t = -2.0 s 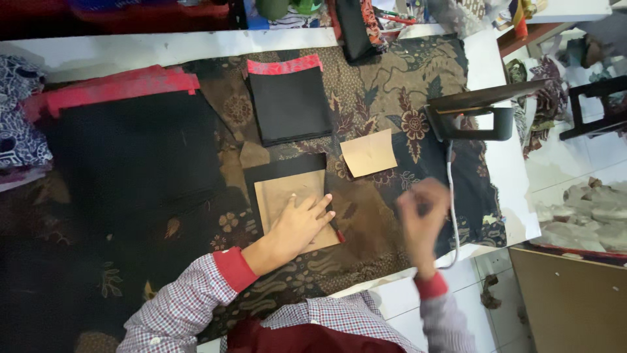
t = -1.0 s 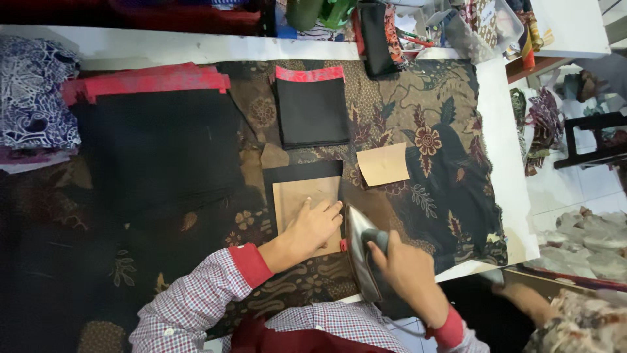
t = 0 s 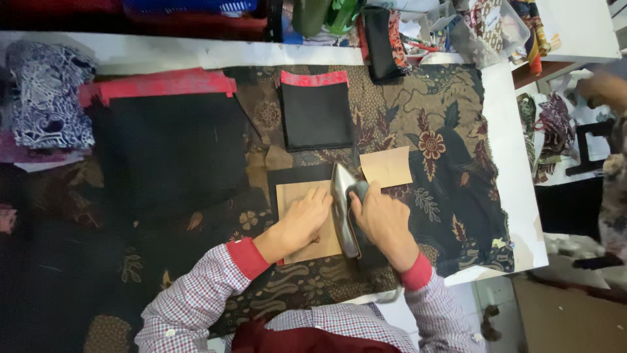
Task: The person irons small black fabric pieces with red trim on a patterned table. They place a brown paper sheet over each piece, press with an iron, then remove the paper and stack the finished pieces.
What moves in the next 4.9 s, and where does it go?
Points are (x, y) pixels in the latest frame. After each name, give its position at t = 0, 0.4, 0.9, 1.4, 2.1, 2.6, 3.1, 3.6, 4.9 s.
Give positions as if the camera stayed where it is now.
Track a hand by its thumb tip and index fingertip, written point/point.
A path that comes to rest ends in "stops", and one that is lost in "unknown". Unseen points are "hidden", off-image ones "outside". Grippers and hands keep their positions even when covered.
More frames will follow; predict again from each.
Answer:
clothes iron: (351, 213) (371, 256) (475, 157) stops
small brown paper card: (386, 168) (386, 168) (386, 168) (383, 164) (350, 193) (341, 167) (403, 161) stops
left hand: (315, 239)/(329, 202) (328, 218)/(344, 198) (317, 228)/(339, 199) (316, 232)/(340, 199) (316, 240)/(320, 185) (309, 236)/(306, 184) (292, 236)/(299, 191) (269, 244)/(261, 224) (282, 254)/(288, 209)
right hand: (352, 195)/(373, 197) (369, 240)/(389, 242) (483, 172)/(495, 162) (388, 186)/(382, 158) (357, 209)/(337, 192) (362, 182)/(342, 162) (316, 238)/(309, 209) (300, 251)/(294, 215) (357, 218)/(364, 205)

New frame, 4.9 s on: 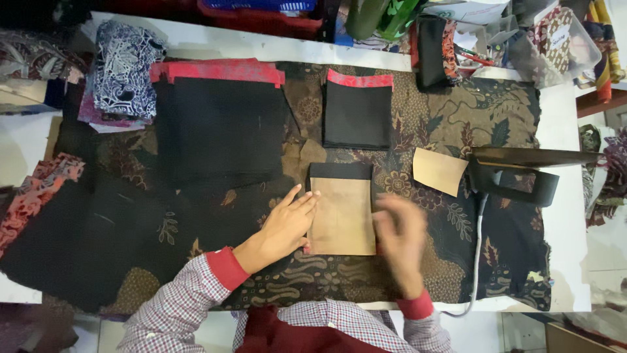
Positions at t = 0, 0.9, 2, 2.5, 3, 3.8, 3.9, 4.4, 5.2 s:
clothes iron: (517, 173) (395, 260) (327, 262) (327, 243) (323, 229) (327, 202) (330, 203) (524, 154) (525, 151)
small brown paper card: (439, 171) (439, 171) (439, 171) (439, 171) (439, 171) (439, 171) (439, 171) (439, 171) (376, 159)
left hand: (303, 244)/(315, 202) (302, 243)/(312, 211) (309, 208)/(312, 207) (311, 190)/(315, 194) (315, 169)/(317, 167) (299, 217)/(306, 210) (304, 226)/(309, 216) (322, 239)/(317, 214) (337, 242)/(338, 230)
right hand: (383, 221)/(392, 209) (403, 256)/(418, 244) (324, 263)/(343, 258) (322, 236)/(342, 235) (321, 222)/(341, 222) (325, 187)/(344, 188) (329, 188)/(349, 188) (522, 170)/(534, 172) (402, 184)/(379, 160)

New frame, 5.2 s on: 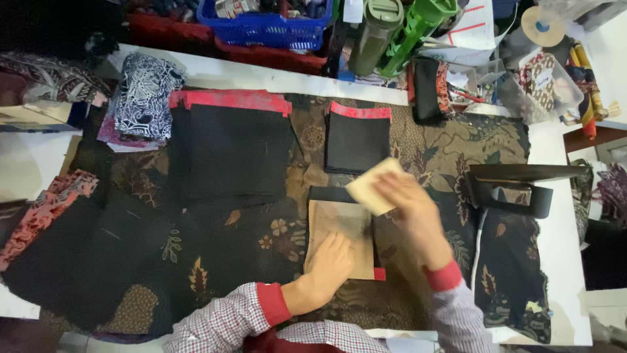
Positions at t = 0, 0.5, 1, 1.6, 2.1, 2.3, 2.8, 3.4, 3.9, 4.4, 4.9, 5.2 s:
clothes iron: (512, 187) (512, 187) (512, 187) (512, 187) (512, 187) (512, 187) (512, 187) (512, 187) (517, 179) (428, 230) (401, 226) (414, 235)
small brown paper card: (376, 186) (314, 210) (325, 203) (455, 184) stops
black fabric piece with red trim: (333, 194) (333, 194) (333, 194) (333, 194) (333, 194) (349, 184) (345, 196) (338, 207) stops
left hand: (339, 266)/(340, 255) (347, 267)/(342, 259) (348, 258)/(347, 252) (356, 234)/(360, 228) (354, 241)/(369, 221) (350, 247)/(368, 223) (351, 247)/(368, 222) (354, 241)/(368, 218) (354, 244)/(369, 219) (356, 249)/(367, 226) (350, 245)/(354, 239) (305, 211)/(300, 206)
right hand: (400, 210)/(379, 186) (324, 223)/(302, 213) (338, 218)/(319, 202) (393, 214)/(389, 204) (372, 197)/(377, 185) (372, 194)/(376, 184) (380, 209)/(380, 203) (379, 217)/(380, 205) (516, 189)/(544, 190) (410, 213)/(439, 214) (382, 217)/(407, 207) (348, 223)/(350, 204)

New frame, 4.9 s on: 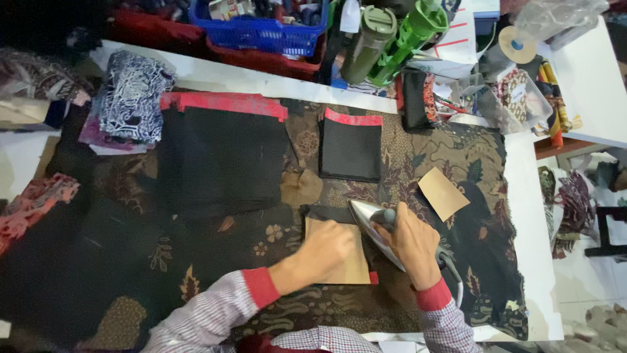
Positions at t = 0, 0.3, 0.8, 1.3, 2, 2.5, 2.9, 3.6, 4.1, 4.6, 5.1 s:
clothes iron: (390, 233) (402, 242) (402, 242) (402, 242) (402, 242) (402, 242) (402, 242) (402, 242) (402, 242) (381, 229) (338, 206)
black fabric piece with red trim: (331, 213) (331, 213) (331, 213) (319, 207) (312, 208) (304, 212) (298, 211) (287, 210) (354, 213) stops
left hand: (342, 254)/(345, 248) (297, 221)/(292, 216) (298, 228)/(299, 214) (298, 229)/(299, 214) (297, 228)/(300, 215) (299, 231)/(300, 215) (300, 227)/(301, 217) (301, 228)/(296, 219) (302, 227)/(301, 217) (302, 229)/(301, 220) (300, 228)/(297, 222)
right hand: (373, 225)/(396, 216) (341, 233)/(343, 213) (316, 236)/(311, 218) (317, 204)/(319, 198) (309, 208)/(307, 199) (313, 213)/(311, 207) (310, 217)/(305, 210) (309, 223)/(305, 214) (317, 240)/(305, 224) (361, 217)/(391, 220) (316, 213)/(340, 203)

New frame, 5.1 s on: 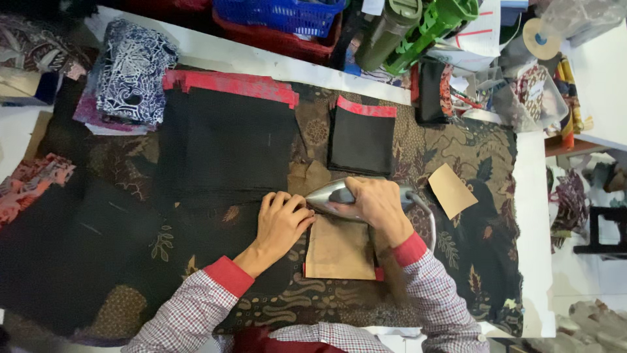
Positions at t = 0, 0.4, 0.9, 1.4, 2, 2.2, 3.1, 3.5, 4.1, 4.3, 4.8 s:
clothes iron: (353, 199) (362, 206) (428, 243) (534, 207) (544, 203) stops
small brown paper card: (452, 190) (452, 190) (452, 190) (452, 190) (401, 187) (349, 202) (332, 198) (384, 204) (438, 211) stops
large brown paper sheet: (339, 247) (339, 247) (339, 247) (339, 247) (339, 247) (339, 247) (339, 247) (339, 247) (349, 237) (351, 231) (244, 202)
left hand: (312, 219)/(309, 214) (301, 213)/(310, 201) (309, 220)/(314, 208) (311, 223)/(315, 208) (324, 245)/(325, 240) (326, 251)/(323, 247) (334, 275)/(332, 267) (334, 273)/(341, 257) (345, 268)/(350, 262) (331, 263)/(340, 252) (282, 255)/(286, 235)
right hand: (330, 205)/(355, 196) (337, 215)/(358, 203) (415, 229)/(428, 220) (518, 220)/(518, 223) (404, 212)/(394, 192) (352, 224)/(338, 197) (327, 222)/(320, 202) (387, 233)/(384, 210) (375, 265)/(387, 247) (378, 257)/(386, 247) (382, 266)/(388, 248)

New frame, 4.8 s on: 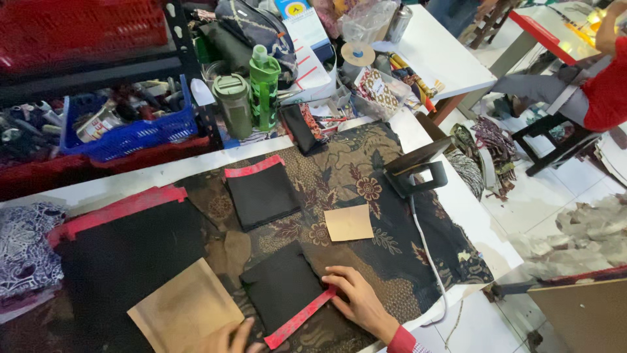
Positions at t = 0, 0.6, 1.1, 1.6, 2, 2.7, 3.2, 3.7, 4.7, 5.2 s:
clothes iron: (416, 170) (416, 170) (416, 170) (416, 170) (418, 164) (367, 255) (386, 259) (390, 168) (385, 165) (385, 165)
black fabric piece with red trim: (285, 291) (284, 280) (308, 296) (298, 272) (296, 271) (296, 275) (297, 274) (299, 271) (283, 235) (265, 186)
left hand: (256, 341)/(250, 319) (268, 320)/(268, 303) (281, 300)/(270, 278) (263, 272)/(255, 257) (253, 275)/(241, 272) (259, 282)/(251, 282) (261, 281)/(252, 283) (263, 278)/(253, 278) (244, 238)/(236, 227) (229, 167)/(223, 162)
right hand: (333, 299)/(326, 280) (329, 291)/(328, 281) (345, 248)/(342, 246) (384, 205)/(406, 197) (425, 172)/(434, 170) (343, 268)/(353, 255) (359, 266)/(368, 254) (407, 166)/(407, 163) (293, 195)/(293, 195) (278, 153)/(279, 158)

